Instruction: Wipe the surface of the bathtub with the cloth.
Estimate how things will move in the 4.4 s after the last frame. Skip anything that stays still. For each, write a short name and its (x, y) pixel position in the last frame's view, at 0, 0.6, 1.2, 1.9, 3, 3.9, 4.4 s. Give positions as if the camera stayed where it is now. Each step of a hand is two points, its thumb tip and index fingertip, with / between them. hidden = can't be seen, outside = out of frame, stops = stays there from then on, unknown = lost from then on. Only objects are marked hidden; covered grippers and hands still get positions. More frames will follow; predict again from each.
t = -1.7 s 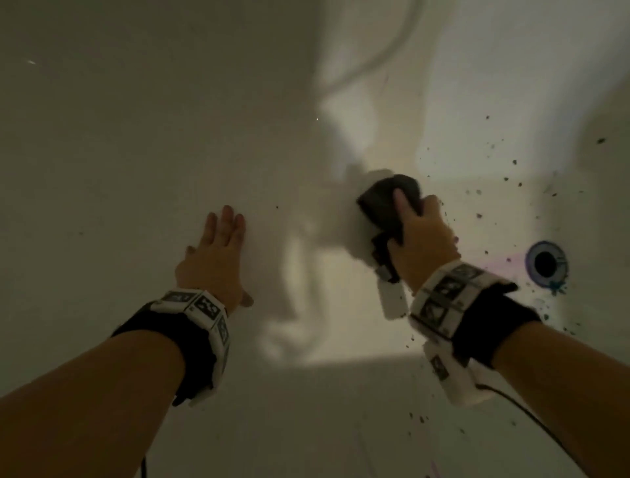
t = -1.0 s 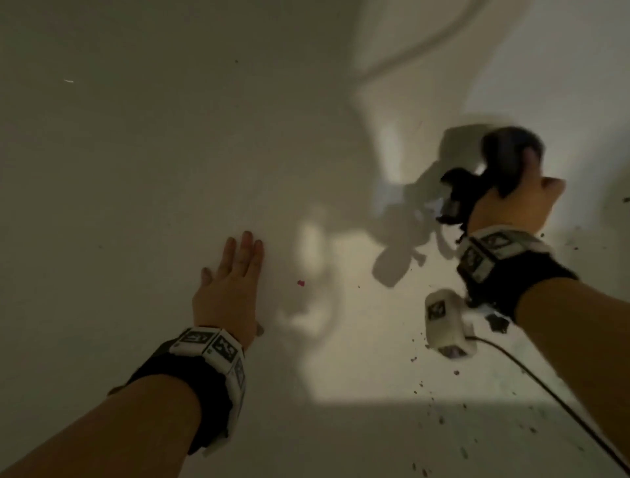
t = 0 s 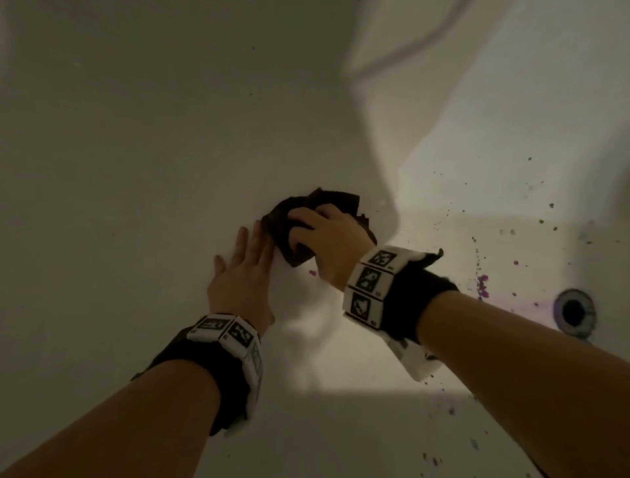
dark gray cloth: (310, 219) (482, 339) hidden hidden outside outside outside
left hand: (273, 315)/(270, 227) (290, 323)/(277, 277) unknown
right hand: (315, 253)/(289, 234) (493, 330)/(481, 322) unknown

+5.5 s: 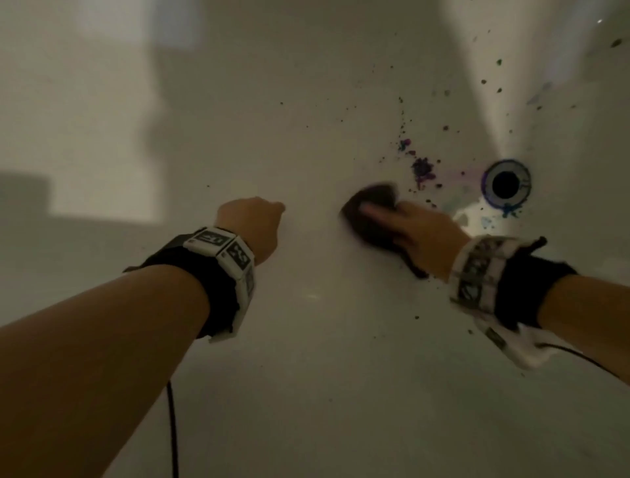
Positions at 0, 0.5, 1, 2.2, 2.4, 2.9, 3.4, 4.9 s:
dark gray cloth: (376, 217) (434, 195) (387, 264) (274, 209) (326, 147) outside (353, 49) outside
left hand: (268, 224)/(282, 205) (301, 255)/(327, 215) (300, 249)/(327, 215) (238, 202)/(243, 152) (248, 187)/(253, 144) (297, 192)/(265, 121) (296, 191)/(265, 121) (361, 187)/(350, 110)
right hand: (376, 252)/(363, 229) (438, 213)/(424, 179) (411, 281)/(382, 253) (290, 226)/(265, 191) (333, 164)/(318, 126) outside (371, 67)/(349, 26) outside

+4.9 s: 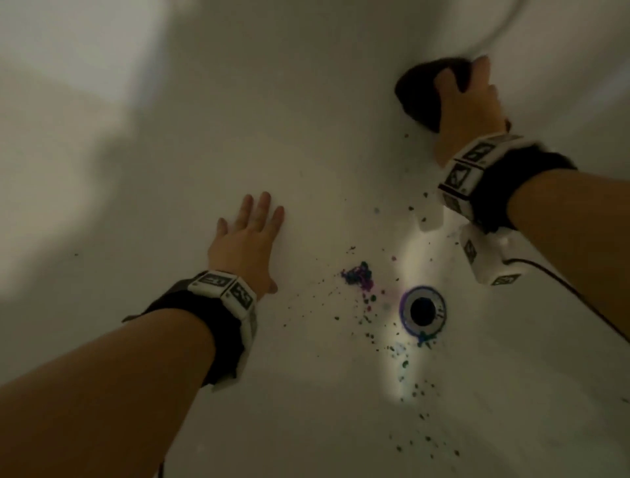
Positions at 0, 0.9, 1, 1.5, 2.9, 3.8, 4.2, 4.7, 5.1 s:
dark gray cloth: (433, 94) (450, 193) (438, 215) (549, 189) (404, 290) (407, 439) outside (434, 353) (445, 353)
left hand: (275, 288)/(278, 204) (276, 285)/(279, 203) (276, 285)/(279, 203) (275, 287)/(280, 203) (229, 333)/(238, 237) (264, 380)/(290, 285) (283, 402)/(305, 315) (272, 387)/(308, 316) (270, 378)/(308, 315)
right hand: (432, 123)/(438, 75) (427, 184)/(436, 165) (415, 218)/(416, 196) (540, 174)/(576, 141) (429, 358)/(399, 345) (403, 441)/(376, 411) outside (403, 343)/(416, 323) unknown

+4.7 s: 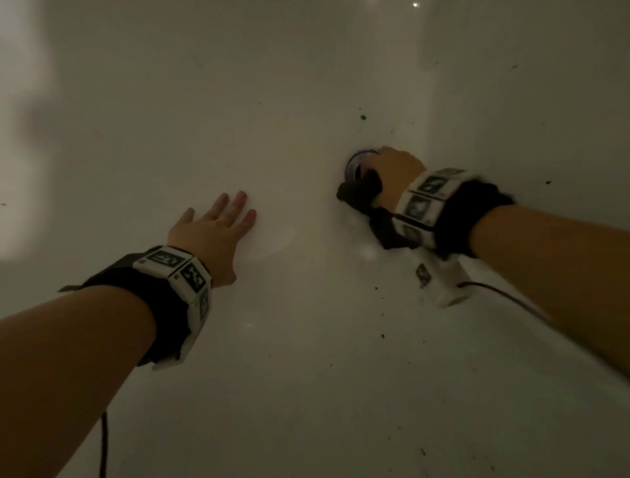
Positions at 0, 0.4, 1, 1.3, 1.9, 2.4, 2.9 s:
dark gray cloth: (374, 202) (388, 200) (406, 198) (421, 189) (427, 276) (372, 300) (429, 257)
left hand: (237, 274)/(255, 207) (233, 267)/(254, 206) (231, 264)/(255, 207) (231, 258)/(255, 207) (227, 259)/(254, 207) (224, 259)/(256, 208) (222, 262)/(254, 208)

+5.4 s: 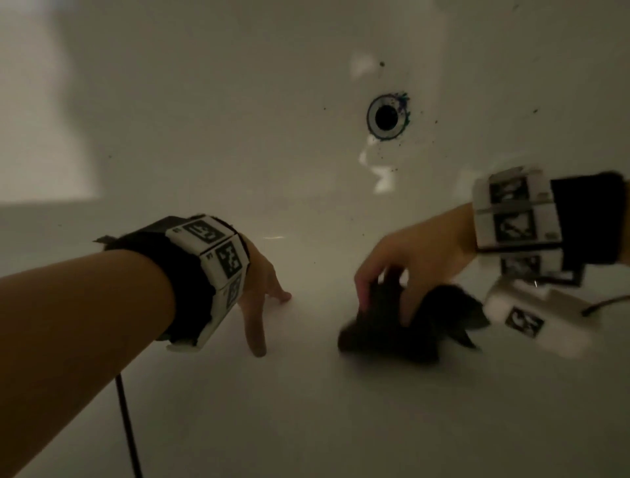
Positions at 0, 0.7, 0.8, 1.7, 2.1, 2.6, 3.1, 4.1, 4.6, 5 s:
dark gray cloth: (406, 325) (343, 261) (364, 279) (333, 172) (336, 224) (383, 118) (408, 237) outside (391, 102) outside
left hand: (267, 347)/(289, 290) (277, 298)/(274, 277) (266, 323)/(268, 283) (250, 195)/(270, 141) (259, 187)/(274, 148) (260, 187)/(274, 149) (259, 187)/(275, 150) (254, 167)/(280, 141) (256, 173)/(279, 141) (256, 174)/(278, 139)
right hand: (397, 327)/(367, 316) (325, 261)/(330, 250) (351, 279)/(335, 268) (333, 169)/(332, 153) (332, 226)/(329, 213) (364, 122)/(381, 103) (396, 222)/(397, 211) outside (385, 113)/(364, 89) outside

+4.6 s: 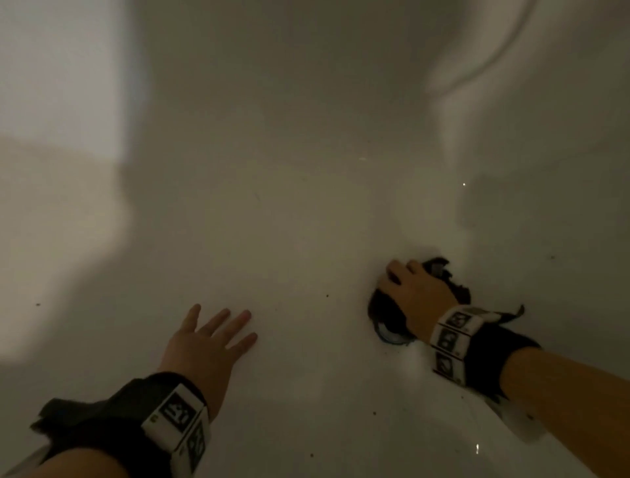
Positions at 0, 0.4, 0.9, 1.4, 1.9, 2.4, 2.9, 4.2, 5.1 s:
dark gray cloth: (406, 302) (365, 119) (386, 278) (284, 199) (456, 248) (433, 308) (411, 355) outside (404, 315)
left hand: (219, 369)/(264, 323) (220, 370)/(263, 321) (224, 376)/(259, 323) (215, 380)/(260, 324) (213, 390)/(260, 327) (205, 393)/(258, 329) (201, 394)/(255, 331) (208, 401)/(257, 330) (210, 400)/(259, 330)
right hand: (397, 311)/(376, 278) (363, 132)/(375, 79) (410, 328)/(378, 293) (274, 230)/(246, 210) (447, 264)/(453, 226) (443, 297)/(448, 273) (439, 341)/(465, 333) outside/(273, 457) (409, 317)/(404, 290)

